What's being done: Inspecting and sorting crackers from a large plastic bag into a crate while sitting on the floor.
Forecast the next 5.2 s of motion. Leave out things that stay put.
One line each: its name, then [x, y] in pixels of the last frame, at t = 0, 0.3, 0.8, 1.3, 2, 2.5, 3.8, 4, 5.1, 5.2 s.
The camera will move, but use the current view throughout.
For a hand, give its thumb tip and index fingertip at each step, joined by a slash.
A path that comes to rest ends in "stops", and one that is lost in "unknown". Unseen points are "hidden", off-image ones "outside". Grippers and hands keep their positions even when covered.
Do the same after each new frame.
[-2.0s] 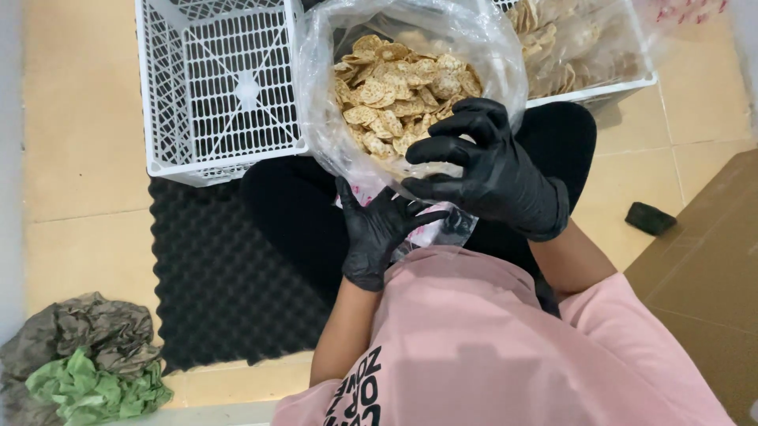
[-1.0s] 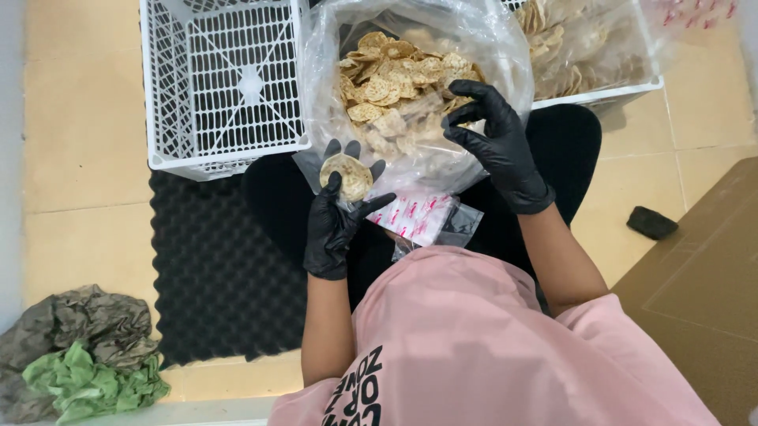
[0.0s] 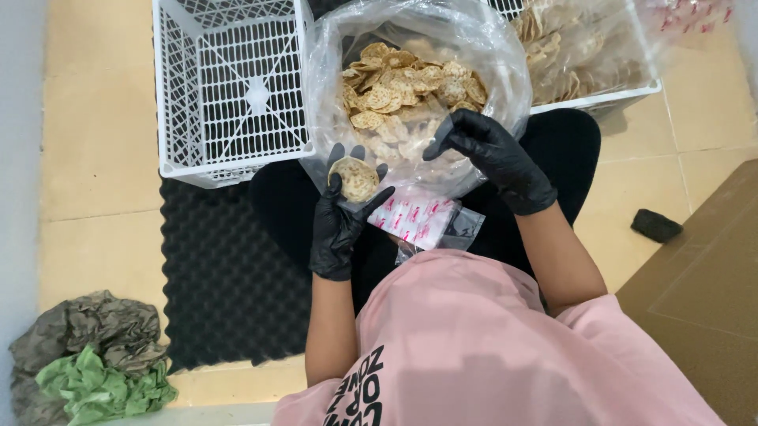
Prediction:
small clear plastic pouch: [374, 159] [367, 158] [367, 157] [374, 161] [413, 173] [406, 187] [368, 161] [367, 161] [376, 162] [376, 163]
small round cracker: [353, 180] [341, 180] [342, 180] [347, 181] [375, 188] [365, 192] [338, 185] [337, 188] [345, 183] [346, 183]
round speckled cracker: hidden hidden [438, 124] [462, 109] [412, 165] [395, 183] [354, 176] [354, 178] [365, 172] [366, 172]
left hand: [336, 165]/[350, 152] [322, 179]/[328, 153] [312, 172]/[334, 153] [318, 172]/[341, 154] [356, 171]/[372, 159] [365, 167]/[376, 159] [328, 183]/[332, 155] [325, 171]/[337, 161] [329, 167]/[346, 155] [331, 168]/[346, 155]
right hand: [449, 137]/[441, 131] [468, 108]/[463, 94] [449, 134]/[449, 128] [494, 143]/[471, 116] [455, 182]/[420, 155] [435, 215]/[418, 182] [435, 104]/[434, 82] [427, 100]/[432, 89] [526, 164]/[483, 142] [523, 168]/[482, 146]

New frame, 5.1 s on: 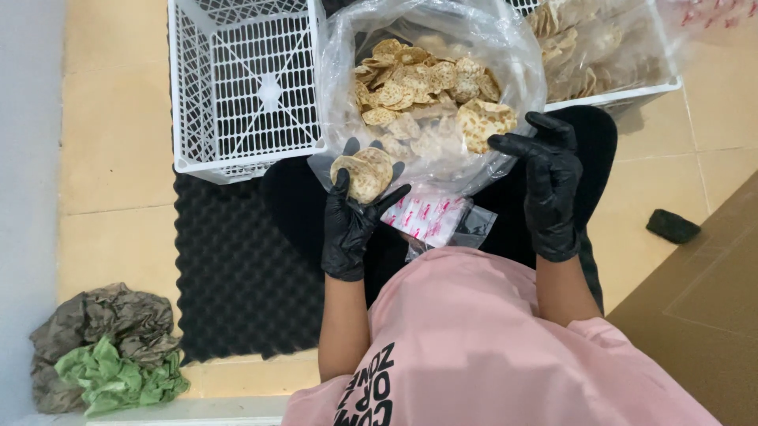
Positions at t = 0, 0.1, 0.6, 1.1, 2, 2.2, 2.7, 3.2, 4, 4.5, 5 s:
small clear plastic pouch: [386, 159] [386, 159] [409, 171] [437, 193] [412, 173] [412, 173] [414, 173] [421, 175] [427, 180] [419, 182] [405, 183]
small round cracker: [354, 179] [355, 179] [365, 186] [395, 193] [366, 186] [367, 186] [368, 185] [374, 188] [380, 189] [374, 183] [371, 181]
round speckled cracker: [374, 168] [375, 168] [386, 177] [386, 176] [386, 176] [387, 176] [388, 176] [396, 179] [399, 182] hidden hidden
round speckled cracker: [486, 124] [486, 130] [470, 164] [432, 186] [522, 125] [509, 134] [506, 144] [468, 173] [431, 169] [411, 171] [404, 175]
left hand: [339, 163]/[355, 150] [340, 163]/[356, 150] [355, 162]/[372, 152] [391, 175]/[397, 168] [353, 162]/[375, 153] [353, 160]/[377, 153] [353, 161]/[376, 151] [363, 164]/[382, 152] [371, 175]/[383, 165] [371, 172]/[385, 161] [364, 171]/[376, 160]
right hand: [540, 161]/[495, 138] [537, 165]/[495, 143] [527, 164]/[494, 166] [496, 193]/[452, 193] [555, 155]/[546, 139] [536, 177]/[523, 151] [535, 187]/[521, 159] [528, 183]/[495, 173] [477, 219]/[448, 163] [459, 230]/[435, 188] [438, 232]/[422, 205]

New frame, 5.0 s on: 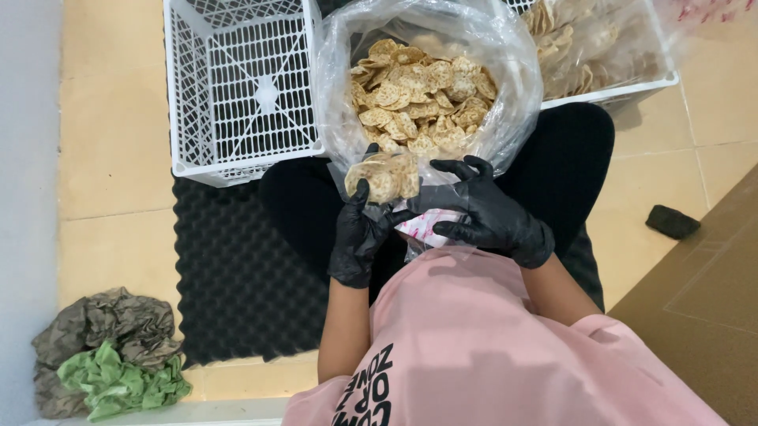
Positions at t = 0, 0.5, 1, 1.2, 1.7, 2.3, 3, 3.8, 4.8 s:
small clear plastic pouch: [403, 183] [369, 162] [363, 159] [362, 158] [359, 160] [361, 159] [399, 169] [402, 179] [430, 187]
small round cracker: [368, 182] [337, 180] [329, 181] [330, 180] [327, 181] [331, 181] [357, 182] [363, 187] [388, 203]
round speckled cracker: [402, 175] [369, 167] [358, 169] [361, 165] [357, 164] [363, 164] hidden hidden hidden
round speckled cracker: hidden hidden hidden hidden [463, 112] [466, 129] [421, 158] [413, 174] [425, 187]
left hand: [361, 172]/[374, 160] [329, 177]/[348, 161] [318, 185]/[335, 166] [320, 183]/[339, 164] [317, 183]/[336, 163] [321, 181]/[340, 159] [350, 177]/[369, 162] [360, 175]/[370, 161] [379, 183]/[395, 175]
right hand: [436, 232]/[420, 205] [508, 185]/[451, 150] [466, 121]/[473, 104] [470, 115]/[480, 93] [480, 109]/[476, 101] [485, 128]/[504, 135] [435, 180]/[442, 166] [433, 194]/[434, 174] [471, 196]/[449, 167]

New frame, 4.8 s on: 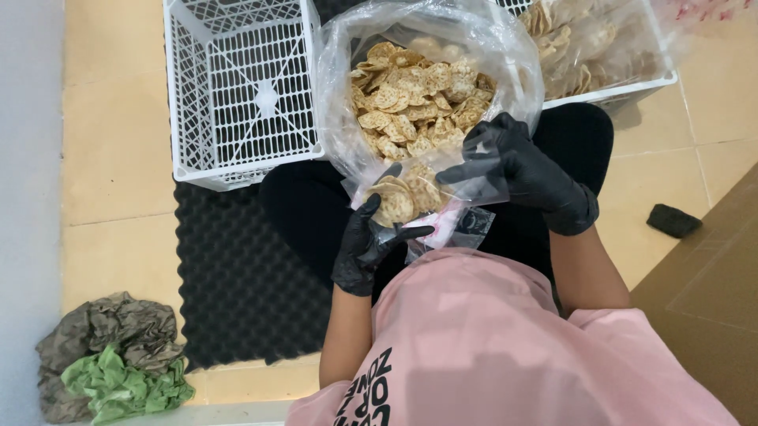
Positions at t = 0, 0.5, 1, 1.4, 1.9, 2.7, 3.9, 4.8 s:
small clear plastic pouch: [429, 187] [424, 193] [430, 198] [425, 196] [375, 171] [358, 164] [385, 168] [412, 175]
small round cracker: [387, 204] [383, 206] [388, 207] [384, 204] [345, 197] [331, 190] [350, 196] [367, 200]
round speckled cracker: [424, 187] [416, 195] [420, 197] [417, 197] [375, 177] [359, 164] [385, 168] [405, 178]
round speckled cracker: hidden hidden hidden hidden hidden hidden [486, 102] [444, 160]
left hand: [378, 183]/[394, 175] [380, 189]/[391, 181] [390, 177]/[400, 169] [381, 180]/[393, 176] [336, 180]/[350, 177] [318, 172]/[332, 164] [338, 174]/[348, 167] [358, 178]/[364, 174]
right hand: [470, 195]/[447, 167] [468, 201]/[441, 189] [484, 213]/[458, 189] [476, 188]/[458, 180] [474, 134]/[473, 110] [394, 123]/[396, 113] [524, 119]/[504, 111] [495, 191]/[462, 157]

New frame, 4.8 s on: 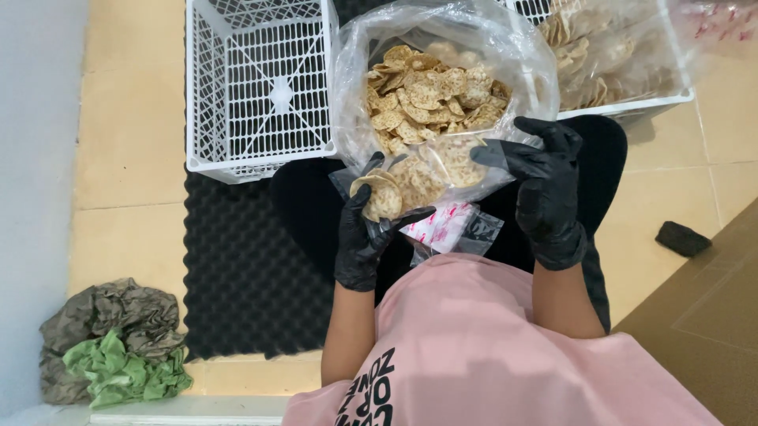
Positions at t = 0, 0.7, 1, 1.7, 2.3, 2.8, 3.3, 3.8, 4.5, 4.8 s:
small clear plastic pouch: [424, 174] [417, 180] [415, 180] [412, 180] [356, 168] [361, 165] [367, 157] [378, 159] [384, 155] [388, 158]
small round cracker: [377, 198] [375, 197] [373, 197] [369, 196] [321, 199] [324, 195] [330, 189] [339, 188] [343, 185] [346, 188]
round speckled cracker: [458, 161] [427, 174] [426, 174] [420, 175] [365, 163] [371, 158] [376, 151] [387, 153] [394, 150] [398, 152]
left hand: [369, 175]/[375, 172] [373, 166]/[385, 162] [369, 167]/[384, 165] [365, 171]/[377, 168] [310, 179]/[328, 171] [313, 181]/[326, 173] [319, 169]/[328, 165] [331, 160]/[342, 158] [334, 158]/[345, 153] [340, 160]/[348, 154]
right hand: [509, 194]/[476, 159] [469, 186]/[446, 171] [479, 185]/[448, 157] [474, 188]/[456, 165] [473, 116]/[473, 110] [447, 131]/[447, 114] [451, 136]/[440, 113] [450, 111]/[445, 96] [468, 127]/[460, 109] [483, 144]/[482, 150]

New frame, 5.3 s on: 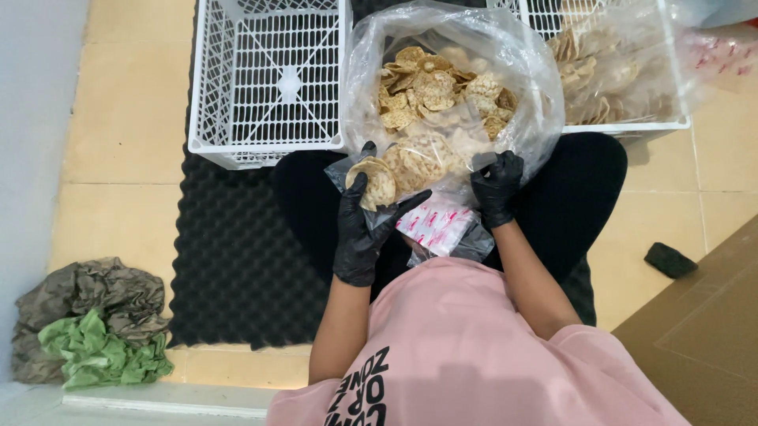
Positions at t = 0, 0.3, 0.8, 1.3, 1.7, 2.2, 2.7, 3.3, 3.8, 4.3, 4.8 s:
small clear plastic pouch: [417, 161] [416, 161] [418, 164] [420, 164] [421, 164] [424, 165] [429, 169] [429, 181] [429, 182] [422, 181] [422, 183]
small round cracker: [371, 185] [370, 184] [370, 187] [370, 187] [371, 188] [372, 189] [376, 192] [383, 196] [383, 195] [376, 195] [376, 196]
round speckled cracker: [424, 157] [425, 156] [425, 158] [427, 159] [429, 160] [431, 162] [436, 168] hidden hidden hidden hidden
round speckled cracker: [471, 149] [473, 148] [519, 123] [532, 124] [522, 130] [517, 134] [498, 148] [442, 173] stops
left hand: [366, 159]/[375, 155] [368, 158]/[373, 156] [366, 158]/[375, 157] [366, 168]/[374, 156] [366, 177]/[374, 156] [368, 161]/[379, 161] [369, 166]/[382, 164] [378, 181]/[383, 179] [379, 182]/[382, 179] [371, 173]/[380, 170] [371, 175]/[380, 171]
right hand: [483, 158]/[486, 165] [487, 151]/[490, 160] [528, 129]/[546, 120] [544, 130]/[560, 121] [538, 141]/[557, 127] [532, 140]/[556, 129] [517, 146]/[536, 134] [467, 182]/[484, 159] [468, 190]/[489, 155] [486, 183]/[490, 167] [483, 174]/[489, 164]

